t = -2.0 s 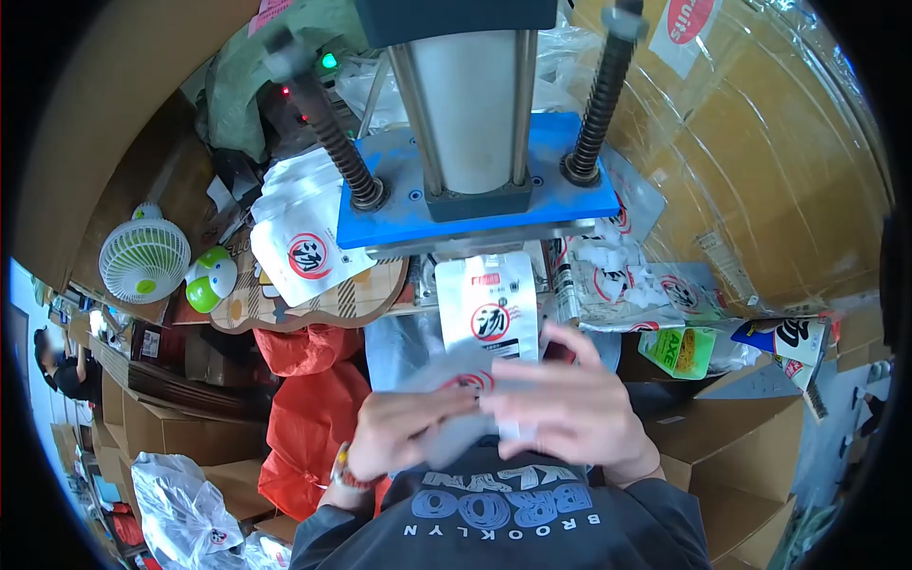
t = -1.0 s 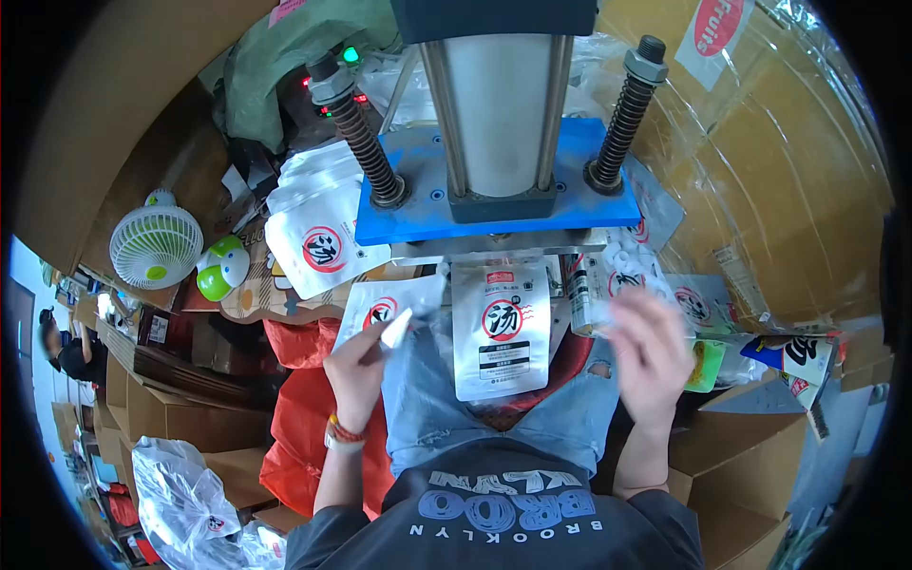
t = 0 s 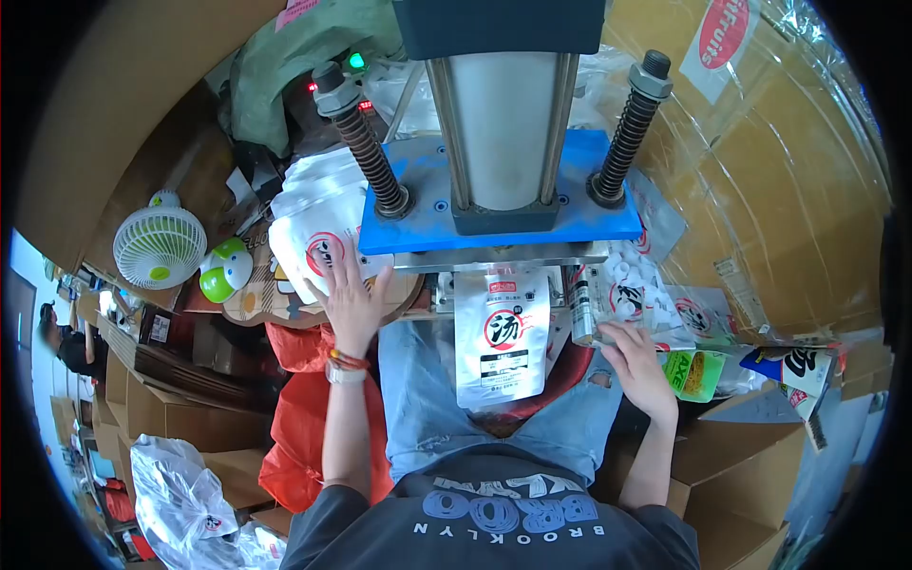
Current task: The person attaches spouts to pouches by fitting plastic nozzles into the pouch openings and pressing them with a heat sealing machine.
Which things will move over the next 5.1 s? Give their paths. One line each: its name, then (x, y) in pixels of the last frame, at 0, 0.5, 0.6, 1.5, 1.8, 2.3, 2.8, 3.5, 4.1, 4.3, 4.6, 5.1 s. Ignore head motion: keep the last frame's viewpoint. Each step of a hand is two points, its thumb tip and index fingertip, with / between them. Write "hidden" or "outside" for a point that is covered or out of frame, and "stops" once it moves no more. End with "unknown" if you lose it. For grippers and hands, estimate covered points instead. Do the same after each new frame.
white printed pouch: (326, 256) (423, 344) (452, 377) (505, 336) (505, 336) hidden hidden hidden hidden hidden hidden hidden
white printed pouch: hidden (330, 260) (330, 260) (362, 285) (399, 317) (505, 354) (502, 333) (502, 333) hidden hidden hidden hidden
white printed pouch: hidden hidden hidden (330, 250) (330, 250) (330, 250) (333, 252) (391, 325) (516, 334) (513, 330) stops
white printed pouch: hidden hidden hidden hidden hidden hidden hidden (328, 253) (328, 253) (328, 253) (362, 279) (456, 396)
white plastic spout: hidden hidden hidden (619, 333) (514, 343) (506, 285) hidden hidden hidden hidden hidden hidden
white plastic spout: hidden hidden hidden hidden hidden hidden (627, 286) (539, 349) (501, 266) hidden hidden hidden
white plastic spout: hidden hidden hidden hidden hidden hidden hidden hidden hidden hidden (621, 320) (498, 425)
left hand: (383, 274)/(353, 245) (415, 374)/(429, 357) (440, 405)/(455, 384) (396, 326)/(388, 290) (393, 360)/(405, 333) (484, 337)/(490, 339) (388, 291)/(358, 259) (383, 347)/(397, 324) (499, 323)/(502, 309) (490, 312)/(491, 303) (401, 327)/(390, 285) (433, 421)/(457, 410)
right hand: (613, 344)/(609, 331) (520, 386)/(510, 373) (509, 429)/(491, 424) (606, 348)/(618, 318) (523, 372)/(524, 343) (579, 330)/(597, 281) (622, 299)/(637, 273) (524, 365)/(531, 338) (609, 320)/(631, 272) (606, 307)/(609, 299) (606, 323)/(603, 312) (529, 475)/(512, 468)

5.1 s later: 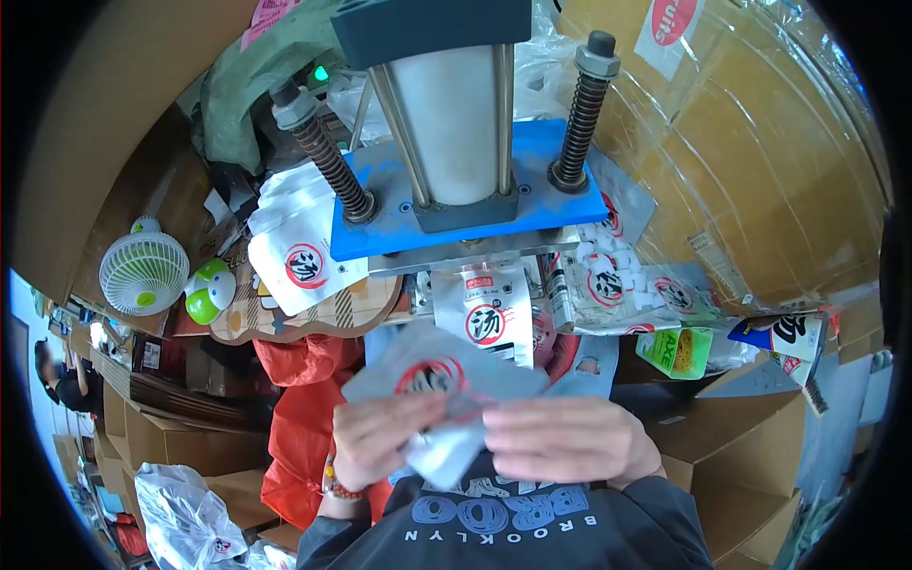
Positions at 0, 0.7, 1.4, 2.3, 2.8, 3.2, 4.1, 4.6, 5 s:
white printed pouch: (435, 390) (485, 332) (485, 332) hidden hidden hidden hidden hidden hidden
white printed pouch: (306, 265) (306, 265) (388, 340) (452, 352) (499, 363) (491, 328) (491, 328) hidden hidden
white printed pouch: hidden hidden (308, 264) (308, 264) (308, 264) (308, 264) (466, 390) (482, 330) (482, 330)
white printed pouch: hidden hidden hidden hidden hidden hidden (307, 263) (307, 263) (353, 315)
white plastic spout: hidden hidden (505, 332) (550, 341) (510, 307) hidden hidden hidden hidden
left hand: (418, 418)/(439, 405) (407, 290)/(391, 271) (384, 380)/(395, 360) (427, 389)/(448, 365) (474, 363)/(476, 361) (440, 305)/(436, 296) (456, 388)/(456, 379) (423, 292)/(417, 285) (362, 344)/(357, 327)
right hand: (514, 463)/(494, 457) (581, 299)/(584, 290) (514, 353)/(502, 320) (550, 375)/(549, 337) (523, 354)/(535, 289) (583, 285)/(582, 259) (497, 387)/(503, 334) (585, 298)/(590, 273) (608, 287)/(620, 263)

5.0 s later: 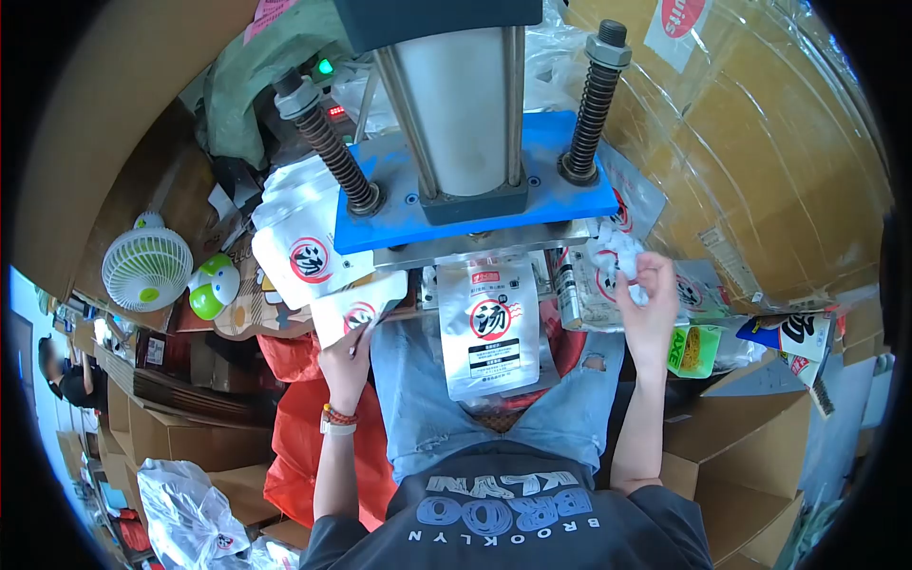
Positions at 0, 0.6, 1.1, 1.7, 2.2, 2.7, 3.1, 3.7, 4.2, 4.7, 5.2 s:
white printed pouch: (358, 311) (495, 362) (490, 322) (490, 322) hidden hidden hidden hidden hidden hidden hidden
white printed pouch: (309, 259) (309, 259) (309, 259) (395, 330) (488, 336) (486, 326) (486, 326) hidden hidden hidden hidden
white printed pouch: hidden hidden hidden (309, 261) (309, 261) (326, 276) (383, 334) (495, 339) (491, 318) (491, 318) hidden
white printed pouch: hidden hidden hidden hidden hidden hidden (310, 260) (310, 260) (338, 277) (421, 363) (484, 324)
white plastic spout: (631, 271) (503, 296) hidden hidden hidden hidden hidden hidden hidden hidden hidden
white plastic spout: hidden hidden hidden (484, 344) (480, 260) hidden hidden hidden hidden hidden hidden
white plastic spout: hidden hidden hidden hidden hidden hidden (534, 356) (483, 260) hidden hidden hidden
left hand: (367, 340)/(362, 322) (468, 356)/(473, 357) (402, 281)/(375, 262) (397, 375)/(405, 354) (463, 313)/(471, 315) (378, 313)/(350, 277) (379, 376)/(389, 354) (467, 319)/(476, 320) (382, 315)/(361, 277) (404, 407)/(419, 391) (463, 299)/(469, 298)
right hand: (617, 283)/(630, 259) (527, 355)/(535, 297) (587, 288)/(586, 265) (491, 377)/(494, 344) (597, 294)/(614, 257) (604, 321)/(604, 301) (534, 370)/(548, 361) (606, 293)/(618, 255) (593, 320)/(594, 303) (488, 426)/(492, 402) (598, 272)/(609, 241)

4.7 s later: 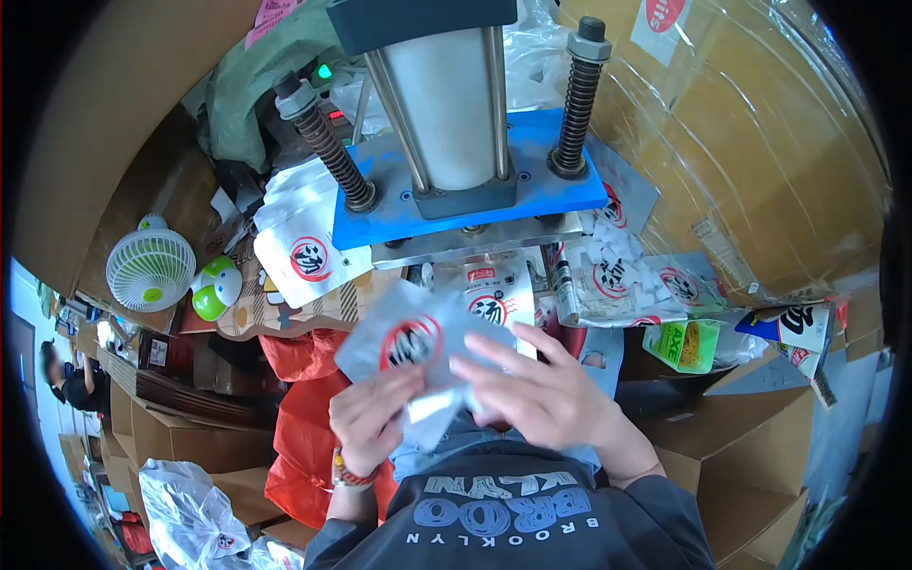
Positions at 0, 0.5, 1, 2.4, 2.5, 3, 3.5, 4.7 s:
white printed pouch: (416, 353) (482, 320) (485, 323) hidden hidden hidden hidden hidden
white printed pouch: (311, 258) (311, 258) (354, 300) (485, 318) (485, 318) (485, 318) hidden hidden
white printed pouch: hidden hidden (310, 254) (345, 284) (357, 311) (459, 404) (486, 322) hidden
white printed pouch: hidden hidden hidden (308, 252) (308, 252) (308, 252) (308, 252) (492, 330)
left hand: (401, 399)/(415, 382) (460, 295)/(466, 295) (380, 333)/(365, 303) (378, 318)/(361, 286) (370, 332)/(366, 313) (451, 398)/(461, 382) (432, 286)/(421, 274) (479, 330)/(484, 325)
right hand: (483, 417)/(485, 390) (593, 266)/(603, 236) (615, 270)/(625, 246) (584, 310)/(588, 290) (578, 312)/(588, 286) (508, 407)/(494, 372) (588, 301)/(592, 294) (557, 302)/(579, 256)

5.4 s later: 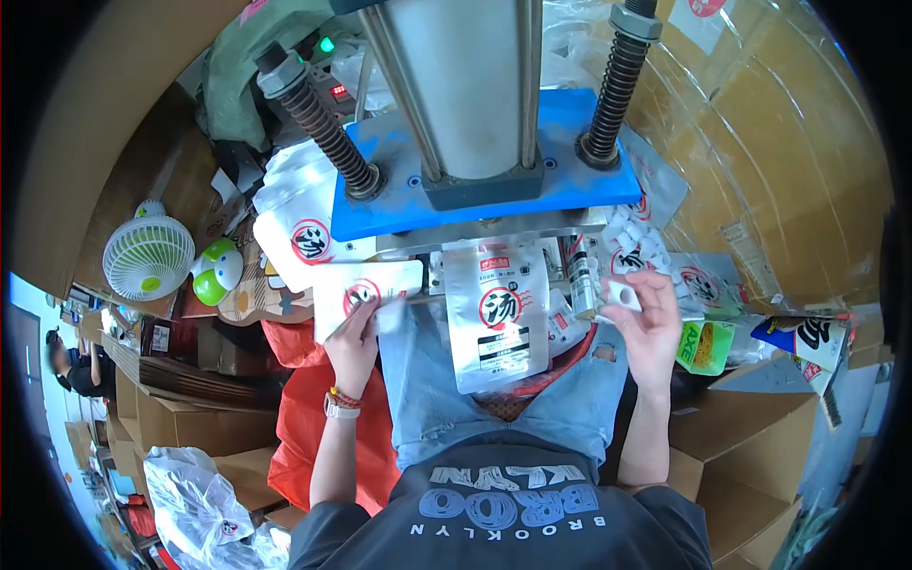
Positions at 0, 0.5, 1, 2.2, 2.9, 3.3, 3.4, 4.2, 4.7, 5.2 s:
white printed pouch: (365, 299) (458, 392) (505, 334) (507, 310) hidden hidden hidden hidden hidden hidden
white printed pouch: (312, 241) (312, 241) (312, 241) (482, 401) (497, 317) (497, 317) (497, 317) hidden hidden hidden
white printed pouch: hidden hidden hidden (314, 246) (315, 243) (350, 312) (345, 307) (392, 330) (458, 344) (509, 334)
white plastic spout: (621, 295) (495, 418) (501, 256) hidden hidden hidden hidden hidden hidden hidden
white plastic spout: hidden hidden hidden hidden (617, 270) (599, 338) (554, 344) (542, 340) (533, 356) (499, 252)
left hand: (375, 321)/(372, 301) (443, 401)/(463, 381) (492, 328)/(499, 322) (465, 411)/(465, 393) (384, 283)/(353, 248) (372, 319)/(367, 307) (375, 320)/(372, 297) (403, 368)/(416, 347) (447, 377)/(465, 352) (481, 298)/(488, 298)
right hand: (604, 308)/(629, 280) (501, 427)/(492, 385) (563, 303)/(582, 251) (512, 455)/(510, 409) (613, 273)/(615, 258) (571, 352)/(604, 312) (527, 368)/(545, 336) (532, 364)/(547, 334) (541, 381)/(548, 346) (581, 372)/(590, 346)

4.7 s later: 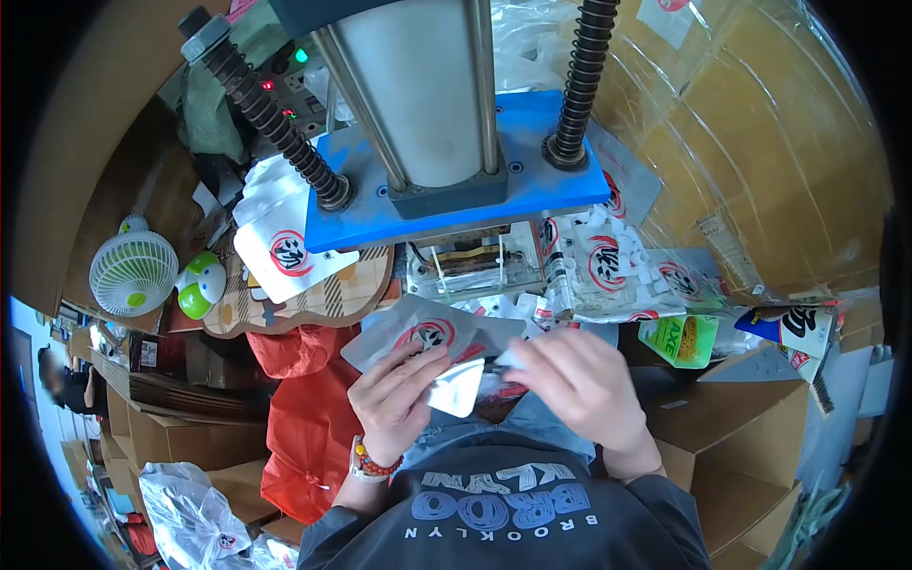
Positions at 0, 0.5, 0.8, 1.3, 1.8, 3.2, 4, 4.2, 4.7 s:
white printed pouch: (430, 349) (484, 337) (486, 331) (486, 331) (486, 331) hidden hidden hidden hidden
white printed pouch: (291, 252) (291, 252) (291, 252) (291, 252) (291, 252) (479, 333) (467, 310) (467, 310) hidden
white printed pouch: hidden hidden hidden hidden hidden (300, 257) (350, 307) (393, 314) (469, 306)
white plastic spout: (510, 358) (475, 256) (477, 266) (479, 282) (481, 298) hidden hidden hidden hidden
left hand: (426, 382)/(441, 357) (457, 302)/(465, 302) (426, 288)/(443, 293) (471, 410)/(477, 397) (315, 239)/(289, 209) (467, 332)/(474, 320) (347, 347)/(355, 324) (400, 376)/(410, 354) (465, 307)/(472, 298)
right hand: (517, 382)/(521, 348) (558, 372)/(567, 346) (513, 371)/(505, 354) (505, 392)/(501, 380) (605, 268)/(621, 242) (541, 330)/(579, 258) (550, 348)/(567, 311) (467, 399)/(461, 374) (594, 271)/(599, 238)

